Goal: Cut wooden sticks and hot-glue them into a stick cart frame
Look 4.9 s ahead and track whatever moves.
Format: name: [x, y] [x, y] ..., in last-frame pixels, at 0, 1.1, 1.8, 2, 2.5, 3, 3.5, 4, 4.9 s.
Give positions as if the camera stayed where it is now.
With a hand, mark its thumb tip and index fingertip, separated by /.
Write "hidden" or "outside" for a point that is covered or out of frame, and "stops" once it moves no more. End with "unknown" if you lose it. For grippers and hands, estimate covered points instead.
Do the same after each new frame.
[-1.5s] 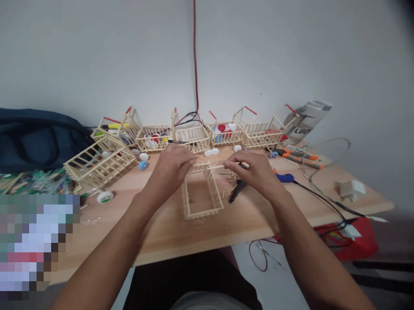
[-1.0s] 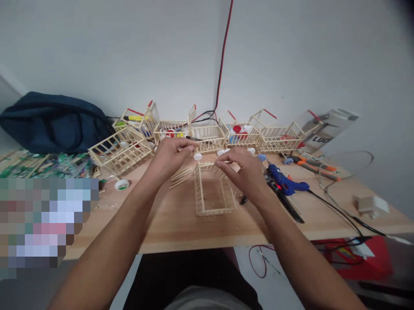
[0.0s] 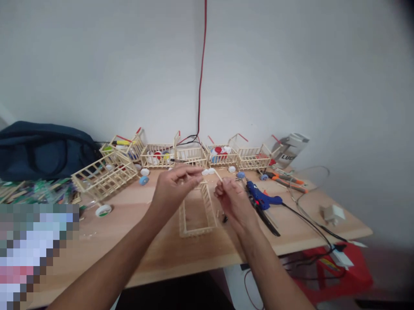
blue hot glue gun: [260, 197] [260, 195] [275, 181] [283, 174] [253, 185] [239, 195] [235, 197] stops
short wooden stick: [218, 176] [172, 176] [172, 175] [174, 174] [182, 176] [190, 189] stops
left hand: [201, 177]/[203, 171] [176, 168]/[174, 170] [177, 169]/[177, 176] [177, 169]/[178, 176] [185, 178]/[185, 190] [195, 189]/[194, 196] stops
right hand: [225, 179]/[223, 189] [273, 202]/[269, 197] unknown

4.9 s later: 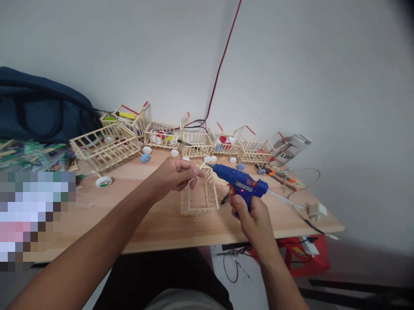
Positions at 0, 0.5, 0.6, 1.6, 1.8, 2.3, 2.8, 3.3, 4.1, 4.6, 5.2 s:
blue hot glue gun: [241, 183] [241, 182] [241, 183] [245, 182] [242, 182] [242, 183] [237, 188] [230, 193] stops
short wooden stick: [198, 171] [198, 172] [198, 172] [198, 173] [198, 173] [198, 174] [189, 162] stops
left hand: [204, 171]/[203, 179] [205, 171]/[204, 178] [205, 171]/[203, 179] [204, 171]/[205, 181] [205, 171]/[203, 184] [205, 172]/[206, 180] [195, 160]/[194, 161] [194, 161]/[191, 162] stops
right hand: [235, 195]/[229, 195] [234, 195]/[229, 195] [235, 195]/[229, 195] [238, 196]/[231, 195] [235, 196]/[228, 194] [235, 196]/[229, 194] [231, 202]/[224, 204] [224, 206]/[219, 208] stops

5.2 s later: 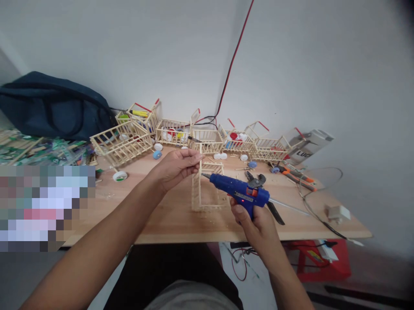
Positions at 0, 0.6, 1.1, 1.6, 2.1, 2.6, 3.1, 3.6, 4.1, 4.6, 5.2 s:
blue hot glue gun: [241, 191] [241, 191] [242, 191] [241, 193] [250, 194] [244, 189] [242, 190] [283, 177] [291, 183] [286, 193] [285, 191]
short wooden stick: [201, 159] [201, 159] [200, 159] [200, 160] [200, 160] [202, 159] [201, 159] [196, 154] [192, 151] [196, 151] [196, 152]
left hand: [206, 158]/[201, 161] [205, 158]/[202, 160] [206, 157]/[203, 159] [205, 157]/[204, 159] [203, 157]/[202, 158] [205, 158]/[203, 160] [205, 159]/[204, 160] [199, 150]/[194, 151] [198, 148]/[195, 148] [200, 151]/[197, 151] [202, 152]/[198, 151]
right hand: [235, 204]/[231, 208] [236, 203]/[231, 207] [236, 204]/[231, 208] [236, 204]/[231, 204] [241, 205]/[235, 204] [239, 201]/[231, 205] [237, 202]/[231, 205] [268, 190]/[252, 188] [290, 195]/[290, 180] [291, 201]/[288, 192] [289, 201]/[286, 192]

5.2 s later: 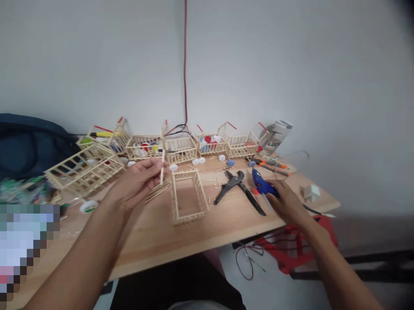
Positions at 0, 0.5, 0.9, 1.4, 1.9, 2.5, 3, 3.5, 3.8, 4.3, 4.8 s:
short wooden stick: [162, 167] [168, 171] [174, 166] [181, 163] [188, 166] [184, 173] stops
left hand: [167, 166]/[166, 165] [168, 168]/[167, 170] [176, 164]/[174, 166] [179, 166]/[177, 164] [186, 166]/[182, 170] [163, 166]/[164, 165] [163, 170]/[166, 169] [164, 172]/[167, 172] [162, 171]/[166, 171] [162, 171]/[167, 171] [167, 172]/[168, 170]
right hand: [267, 193]/[264, 184] [270, 195]/[266, 183] [263, 150]/[258, 148] [187, 161]/[185, 162] [186, 168]/[189, 170] [191, 174]/[193, 176] stops

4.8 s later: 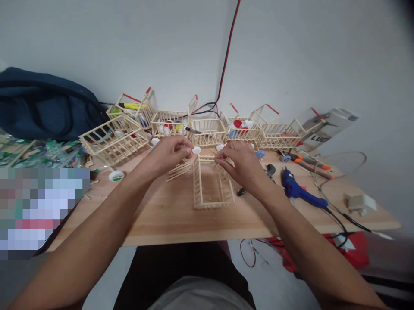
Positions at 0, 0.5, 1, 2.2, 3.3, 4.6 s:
left hand: [193, 152]/[194, 151] [195, 145]/[197, 146] [211, 158]/[218, 158] [216, 159]/[212, 163] [234, 186]/[223, 154] [174, 144]/[174, 135]
right hand: [217, 159]/[218, 162] [245, 152]/[237, 144] [238, 178]/[234, 162] [231, 195]/[229, 186] [229, 196]/[227, 188] [207, 182]/[208, 158]

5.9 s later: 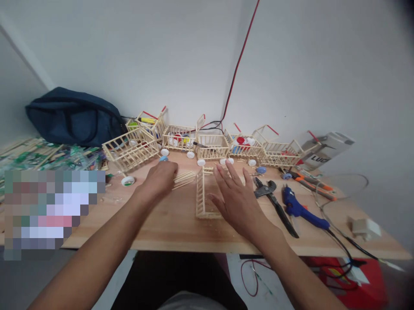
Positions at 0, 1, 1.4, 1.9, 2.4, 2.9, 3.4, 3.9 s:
blue hot glue gun: [298, 207] [298, 207] [298, 207] [296, 204] [332, 188] [269, 191] [264, 189] [263, 188]
short wooden stick: hidden [220, 184] [213, 160] [210, 163] [207, 164] [211, 174] [212, 176] [212, 177]
left hand: [168, 176]/[172, 179] [227, 186]/[222, 192] [222, 161]/[217, 163] [215, 162]/[211, 164] [213, 164]/[209, 167] [218, 171]/[215, 178] stops
right hand: [209, 192]/[213, 169] [228, 175]/[223, 171] [300, 196]/[294, 186] [306, 213]/[302, 204] [314, 189]/[305, 186] [264, 197]/[249, 203] [259, 194]/[247, 210] [255, 193]/[248, 211]

